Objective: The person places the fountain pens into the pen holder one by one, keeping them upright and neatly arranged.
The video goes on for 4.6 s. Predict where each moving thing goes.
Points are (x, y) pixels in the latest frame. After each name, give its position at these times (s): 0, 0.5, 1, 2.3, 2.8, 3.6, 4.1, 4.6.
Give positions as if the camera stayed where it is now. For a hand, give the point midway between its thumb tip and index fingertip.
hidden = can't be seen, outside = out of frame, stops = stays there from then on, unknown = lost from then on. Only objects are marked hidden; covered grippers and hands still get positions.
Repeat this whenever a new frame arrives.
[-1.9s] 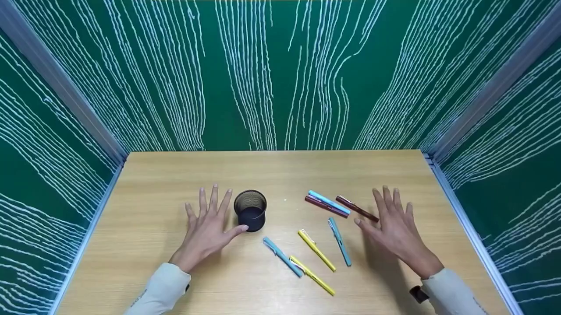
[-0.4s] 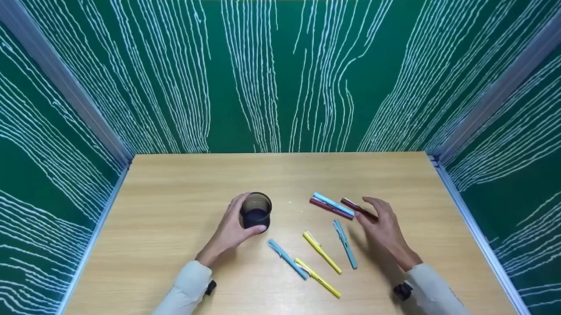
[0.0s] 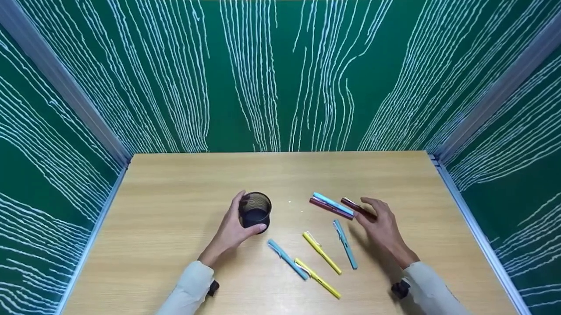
dark red fountain pen: (360, 210) (360, 209) (360, 209) (365, 206) (368, 203) (361, 202) (352, 201) (341, 197)
right hand: (369, 204) (368, 204) (369, 204) (372, 204) (377, 202) (370, 198) (361, 198) (351, 195)

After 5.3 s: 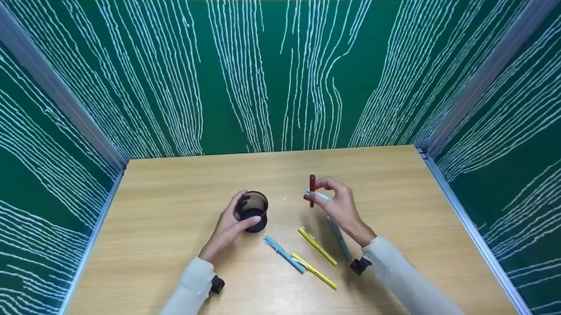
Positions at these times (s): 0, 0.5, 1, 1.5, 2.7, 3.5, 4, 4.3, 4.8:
dark red fountain pen: (312, 191) (300, 191) (286, 188) (272, 189) (265, 206) (260, 210) stops
right hand: (321, 189) (310, 188) (296, 185) (282, 186) (277, 203) (276, 203) (286, 204) (299, 205) (320, 204)

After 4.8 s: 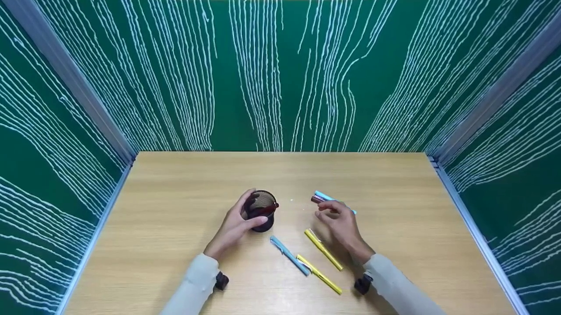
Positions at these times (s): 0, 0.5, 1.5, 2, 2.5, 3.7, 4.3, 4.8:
blue fountain pen: (349, 240) (349, 240) (348, 242) (348, 236) (349, 237) (351, 228) (341, 218) (331, 205)
right hand: (328, 207) (340, 215) (351, 225) (349, 229) (349, 229) (352, 221) (352, 206) (345, 194)

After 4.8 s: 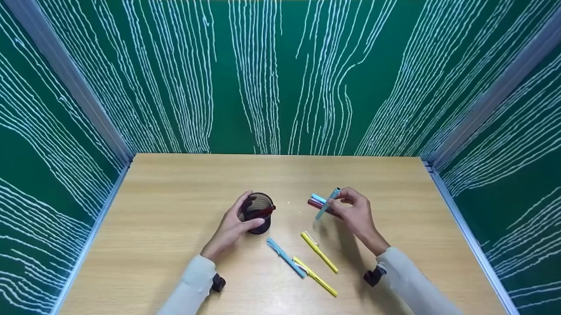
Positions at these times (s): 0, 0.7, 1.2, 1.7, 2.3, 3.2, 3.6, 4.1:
blue fountain pen: (327, 204) (311, 190) (293, 185) (282, 189) (275, 198) (268, 203) (264, 205) (262, 207)
right hand: (342, 196) (327, 183) (309, 178) (297, 182) (292, 193) (285, 198) (283, 197) (295, 200)

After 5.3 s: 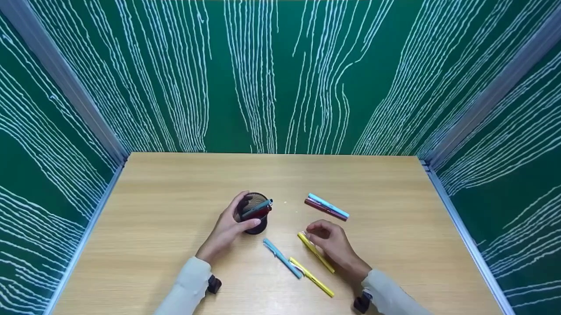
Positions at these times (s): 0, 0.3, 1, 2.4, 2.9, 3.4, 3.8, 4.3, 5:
yellow fountain pen: (316, 252) (316, 252) (317, 251) (318, 247) (317, 241) (320, 231) (315, 227) (308, 222) (299, 204)
right hand: (318, 230) (321, 236) (319, 242) (320, 241) (321, 237) (326, 224) (322, 221) (315, 217) (310, 201)

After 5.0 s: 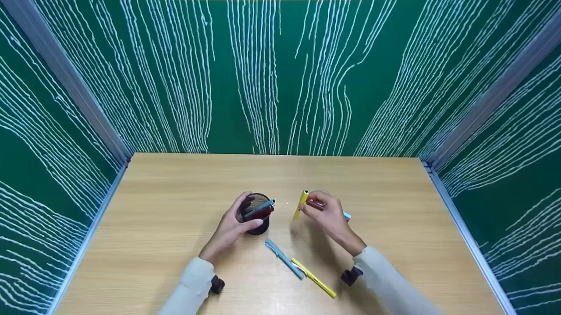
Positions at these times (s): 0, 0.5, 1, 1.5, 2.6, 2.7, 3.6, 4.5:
yellow fountain pen: (301, 205) (295, 193) (288, 184) (279, 185) (271, 199) (269, 200) (260, 207) (260, 207)
right hand: (312, 202) (307, 189) (301, 182) (292, 182) (287, 195) (287, 196) (292, 208) (315, 210)

